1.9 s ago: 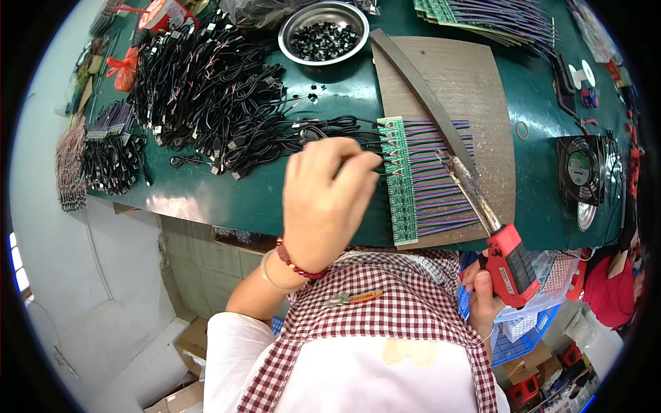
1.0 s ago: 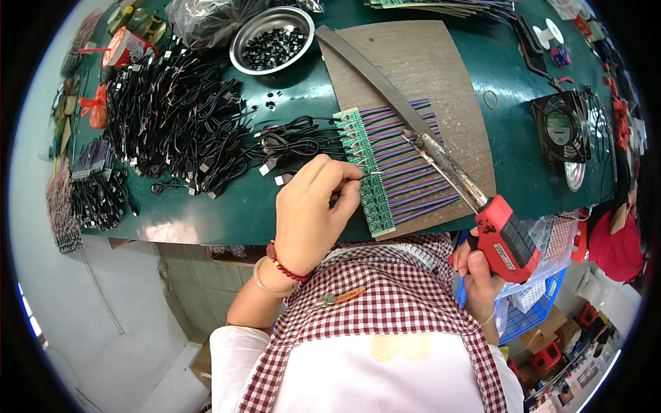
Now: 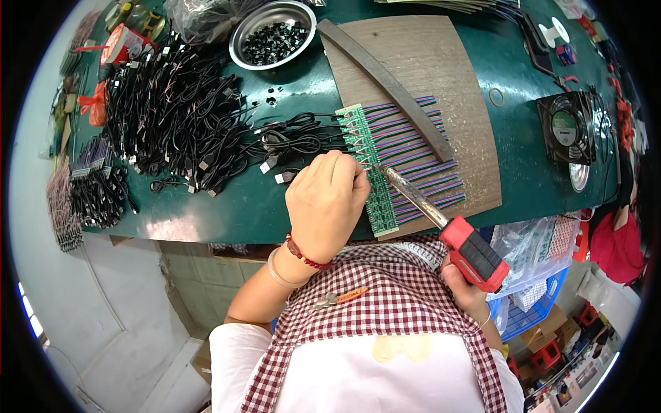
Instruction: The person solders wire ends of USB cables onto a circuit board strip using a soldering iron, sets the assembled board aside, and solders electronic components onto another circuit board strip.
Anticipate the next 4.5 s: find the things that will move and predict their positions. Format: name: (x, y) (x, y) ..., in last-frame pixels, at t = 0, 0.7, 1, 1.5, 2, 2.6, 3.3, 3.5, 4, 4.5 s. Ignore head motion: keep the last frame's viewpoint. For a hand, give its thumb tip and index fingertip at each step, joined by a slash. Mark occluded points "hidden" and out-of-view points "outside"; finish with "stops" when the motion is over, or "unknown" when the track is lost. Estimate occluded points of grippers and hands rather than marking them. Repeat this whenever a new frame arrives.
red soldering gun: (461, 237) (467, 243) (464, 242) (464, 246) (461, 246) (506, 229) (518, 216) (515, 219) (493, 232) (473, 241)
black USB cable: (367, 168) (364, 172) (366, 169) hidden hidden (308, 187) (308, 187) hidden hidden hidden
black USB cable: hidden hidden hidden hidden hidden hidden (239, 154) (331, 195) (339, 198) (367, 182)
left hand: (353, 173)/(352, 176) (357, 176)/(353, 175) (358, 175)/(354, 174) (360, 173)/(358, 174) (359, 173)/(358, 171) (228, 157)/(219, 150) (251, 148)/(249, 133) (344, 194)/(353, 183) (359, 190)/(355, 182) (358, 185)/(355, 182)
right hand: (438, 272)/(444, 260) (443, 275)/(450, 259) (439, 276)/(446, 262) (438, 278)/(447, 264) (437, 278)/(446, 264) (480, 257)/(482, 232) (495, 249)/(493, 224) (492, 251)/(488, 227) (472, 263)/(471, 242) (450, 274)/(450, 269)

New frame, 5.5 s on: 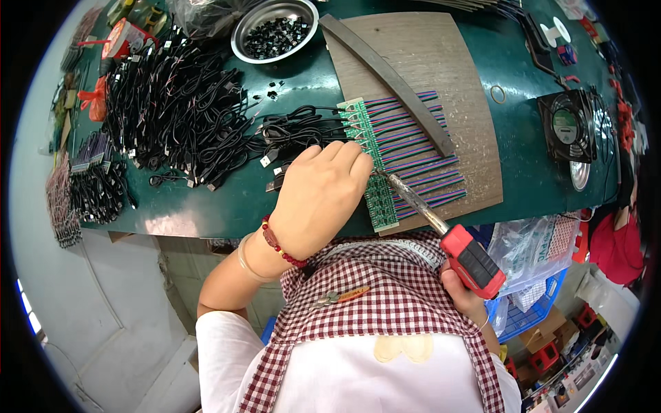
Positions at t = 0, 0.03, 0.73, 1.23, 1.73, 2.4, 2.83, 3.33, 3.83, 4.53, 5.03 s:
red soldering gun: (460, 245) (460, 245) (464, 247) (465, 249) (467, 250) (464, 251) (461, 250) (479, 244) (527, 218) (526, 199) (463, 188)
black USB cable: (280, 181) (280, 181) (278, 180) hidden hidden (285, 171) (286, 170) (286, 171) (310, 180) stops
black USB cable: hidden hidden hidden hidden hidden hidden hidden hidden (240, 124) (246, 133) (374, 238)
left hand: (356, 178)/(356, 173) (356, 178)/(357, 173) (357, 177)/(356, 171) (360, 180)/(361, 174) (358, 179)/(360, 173) (363, 174)/(362, 173) (364, 174)/(362, 172) (361, 173)/(362, 170) (254, 134)/(243, 125) (253, 130)/(246, 131) (394, 236)/(383, 231)
right hand: (437, 275)/(444, 264) (437, 276)/(444, 264) (441, 279)/(447, 266) (438, 281)/(445, 269) (438, 283)/(445, 268) (436, 283)/(445, 267) (436, 282)/(445, 267) (450, 272)/(453, 260) (501, 245)/(501, 222) (489, 240)/(492, 203) (406, 234)/(434, 201)

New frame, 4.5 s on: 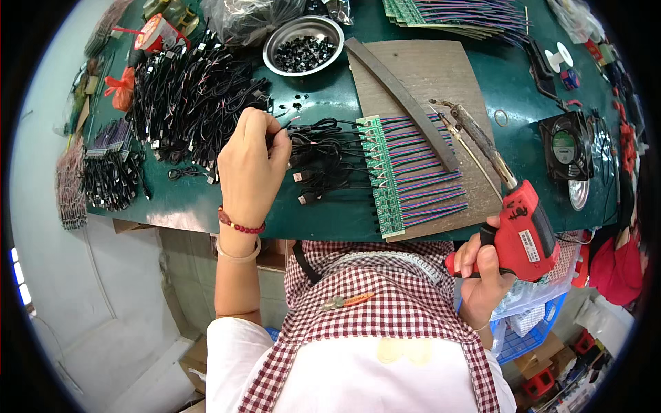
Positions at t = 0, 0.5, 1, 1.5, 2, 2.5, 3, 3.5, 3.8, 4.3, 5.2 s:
red soldering gun: (522, 209) (465, 200) (497, 177) (464, 193) (462, 190) (491, 234) (467, 260) (460, 261) (468, 261) (463, 261) (472, 263)
black USB cable: (273, 136) (384, 241) (383, 235) (385, 241) (384, 238) (380, 197) (383, 192) (383, 190) hidden hidden hidden
left hand: (279, 135)/(273, 134) (400, 241)/(391, 235) (407, 242)/(401, 238) (407, 246)/(404, 244) (406, 249)/(403, 243) (371, 199)/(371, 194) (368, 193)/(369, 188) stops
right hand: (488, 246)/(491, 214) (411, 241)/(438, 210) (446, 228)/(459, 199) (420, 245)/(429, 222) (422, 244)/(425, 230) (472, 268)/(474, 242) (444, 288)/(450, 279) (441, 287)/(451, 276) (444, 288)/(451, 278) (441, 288)/(452, 273) (448, 289)/(452, 280)

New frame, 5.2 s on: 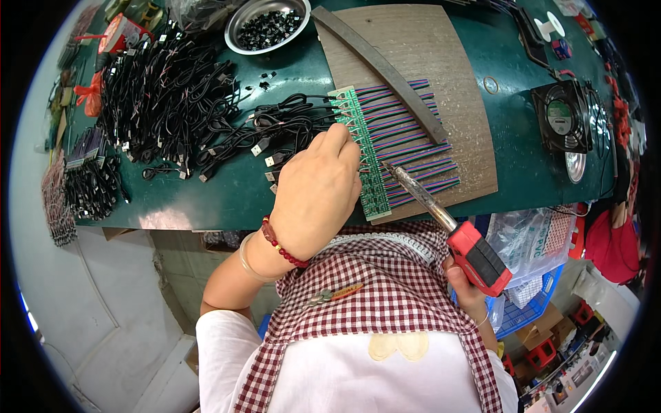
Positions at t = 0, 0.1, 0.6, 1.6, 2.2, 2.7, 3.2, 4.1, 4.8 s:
red soldering gun: (467, 242) (466, 242) (461, 247) (466, 247) (503, 225) (517, 206) (453, 158) stops
black USB cable: hidden hidden hidden (285, 181) (311, 177) stops
black USB cable: hidden hidden hidden hidden (238, 136) (289, 147) (360, 232) stops
left hand: (351, 169)/(349, 164) (351, 169)/(349, 164) (351, 171)/(351, 166) (352, 178)/(359, 163) (247, 137)/(239, 131) (286, 157)/(286, 148) (380, 227)/(373, 228) (385, 230)/(379, 229) (386, 233)/(381, 224)
right hand: (442, 271)/(447, 260) (442, 271)/(447, 260) (437, 275)/(442, 263) (438, 276)/(445, 260) (481, 250)/(480, 226) (494, 237)/(487, 210) (412, 214)/(423, 194) (412, 217)/(414, 206) (410, 218)/(409, 206)

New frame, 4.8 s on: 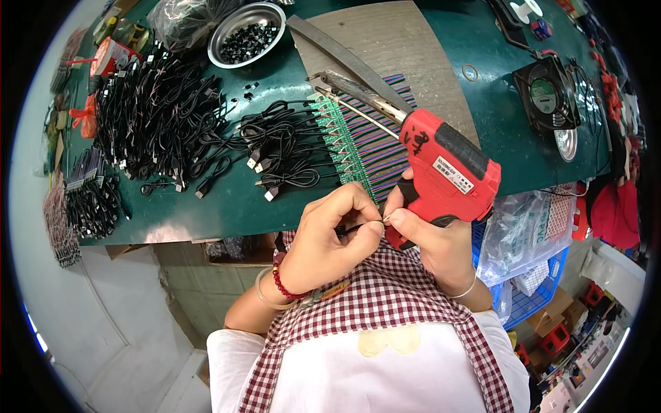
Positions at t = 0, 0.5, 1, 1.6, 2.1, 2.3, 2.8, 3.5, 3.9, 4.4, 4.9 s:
red soldering gun: (429, 142) (420, 139) (479, 171) (456, 238) (461, 242) (456, 241) (459, 242) (459, 243) (455, 245) (458, 246) (494, 222)
black USB cable: (348, 225) (347, 220) (341, 186) (354, 178) (351, 180) (353, 178) (354, 179) (354, 178) (355, 179) (356, 181) (282, 186)
left hand: (375, 226)/(368, 219) (366, 214)/(363, 209) (342, 186)/(340, 181) (340, 183)/(339, 178) (340, 185)/(338, 179) (342, 185)/(339, 178) (340, 184)/(340, 177) (342, 184)/(339, 178) (342, 185)/(340, 178) (342, 187)/(342, 173) (347, 190)/(343, 179)
right hand: (395, 210)/(393, 198) (391, 207)/(392, 192) (456, 217)/(454, 187) (434, 269)/(438, 265) (436, 271)/(441, 264) (434, 271)/(441, 261) (434, 271)/(440, 264) (435, 273)/(440, 258) (434, 274)/(439, 263) (433, 277)/(440, 263) (473, 250)/(469, 225)

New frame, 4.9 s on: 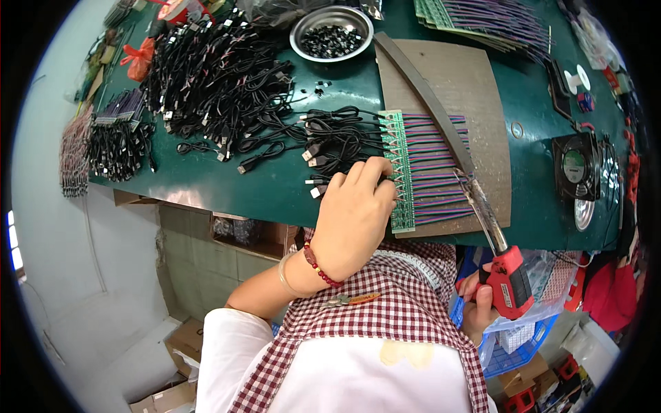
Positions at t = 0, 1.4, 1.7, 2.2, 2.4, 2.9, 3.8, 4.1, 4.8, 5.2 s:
red soldering gun: (507, 268) (469, 182) (472, 180) (474, 188) (499, 235) (467, 280) (464, 286) (459, 284) (515, 242) (528, 225)
black USB cable: (328, 187) (342, 193) (342, 193) hidden hidden hidden hidden hidden hidden hidden
black USB cable: hidden (375, 232) (377, 236) (378, 224) (391, 212) (393, 210) (394, 211) (394, 209) (324, 197) (339, 199)
left hand: (389, 207)/(389, 196) (401, 237)/(398, 228) (398, 239)/(395, 232) (391, 224)/(393, 218) (385, 212)/(386, 208) (385, 207)/(387, 202) (386, 207)/(388, 202) (387, 207)/(389, 202) (384, 215)/(389, 206) (265, 139)/(259, 124)
right hand: (483, 289)/(484, 266) (424, 237)/(427, 227) (428, 238)/(434, 221) (434, 238)/(442, 225) (465, 268)/(476, 238) (442, 304)/(445, 299) (440, 307)/(449, 299) (437, 307)/(448, 297) (499, 266)/(492, 247) (514, 251)/(503, 232)

